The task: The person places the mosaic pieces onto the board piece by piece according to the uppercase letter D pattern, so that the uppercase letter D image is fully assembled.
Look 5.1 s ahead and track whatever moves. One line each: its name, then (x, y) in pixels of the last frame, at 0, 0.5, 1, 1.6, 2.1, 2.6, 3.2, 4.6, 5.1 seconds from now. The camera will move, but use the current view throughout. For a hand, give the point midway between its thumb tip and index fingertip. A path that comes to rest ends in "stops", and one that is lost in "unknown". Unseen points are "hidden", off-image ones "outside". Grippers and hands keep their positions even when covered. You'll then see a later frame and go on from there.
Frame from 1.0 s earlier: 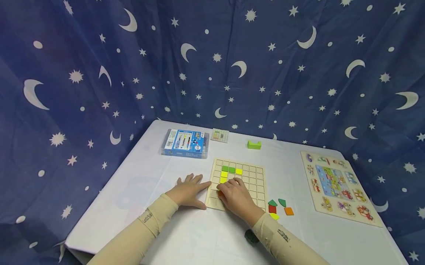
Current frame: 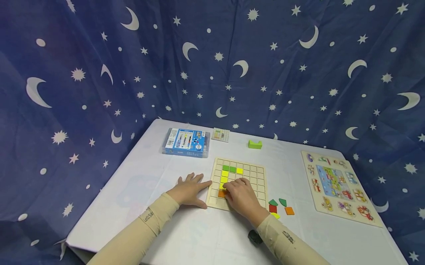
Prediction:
orange square mosaic tile: (290, 211) (290, 211) (290, 210) (290, 209) (290, 209) (291, 209) (291, 209) (233, 195) (229, 195)
right hand: (224, 192) (243, 192) (275, 202) (288, 210) (290, 210) (290, 209) (290, 209) (232, 194) (228, 194)

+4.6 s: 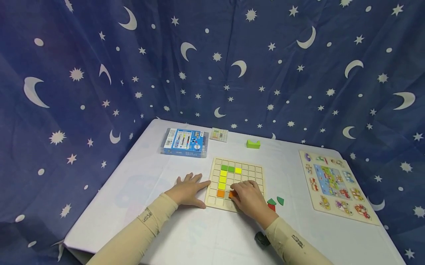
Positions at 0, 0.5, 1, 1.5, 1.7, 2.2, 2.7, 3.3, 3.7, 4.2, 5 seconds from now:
yellow quarter-circle mosaic tile: (274, 215) (274, 215) (274, 215) (274, 215) (274, 215) (274, 215) (274, 215) (277, 216) (279, 218) (280, 219) (281, 222)
right hand: (231, 194) (226, 193) (226, 194) (228, 193) (236, 192) (266, 199) (272, 214) (274, 216) (276, 222) stops

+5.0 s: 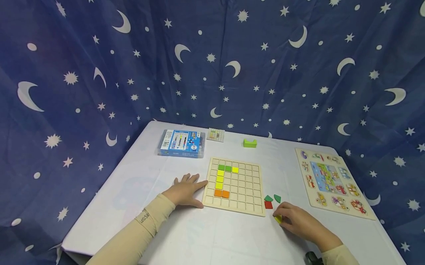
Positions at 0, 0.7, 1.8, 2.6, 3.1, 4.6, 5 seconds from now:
yellow quarter-circle mosaic tile: (278, 219) (258, 207) (233, 194) stops
dark green quarter-circle mosaic tile: (278, 198) (278, 198) (278, 198) (278, 197) (278, 197) (241, 190) (241, 189)
right hand: (275, 222) (256, 206) (229, 195) (262, 193) (276, 198) (239, 189) (241, 185)

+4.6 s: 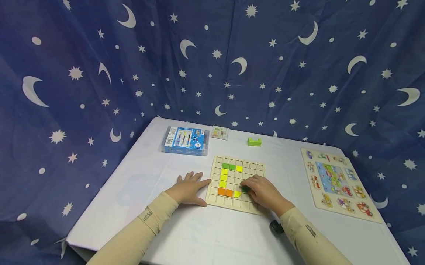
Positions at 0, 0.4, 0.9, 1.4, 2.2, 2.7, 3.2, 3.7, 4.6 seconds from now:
red square mosaic tile: (272, 205) (272, 205) (272, 205) (272, 205) (272, 205) (272, 204) (273, 195) stops
right hand: (243, 188) (245, 184) (245, 185) (245, 185) (272, 194) (267, 202) (270, 193) stops

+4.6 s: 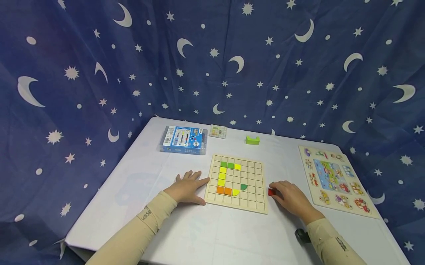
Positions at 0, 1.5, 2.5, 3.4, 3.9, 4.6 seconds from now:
red square mosaic tile: (272, 192) (244, 180) stops
dark green quarter-circle mosaic tile: hidden hidden (275, 182) (273, 182) (272, 182) (250, 173)
right hand: (270, 192) (244, 182) (271, 185) (269, 184) (269, 183) (248, 173)

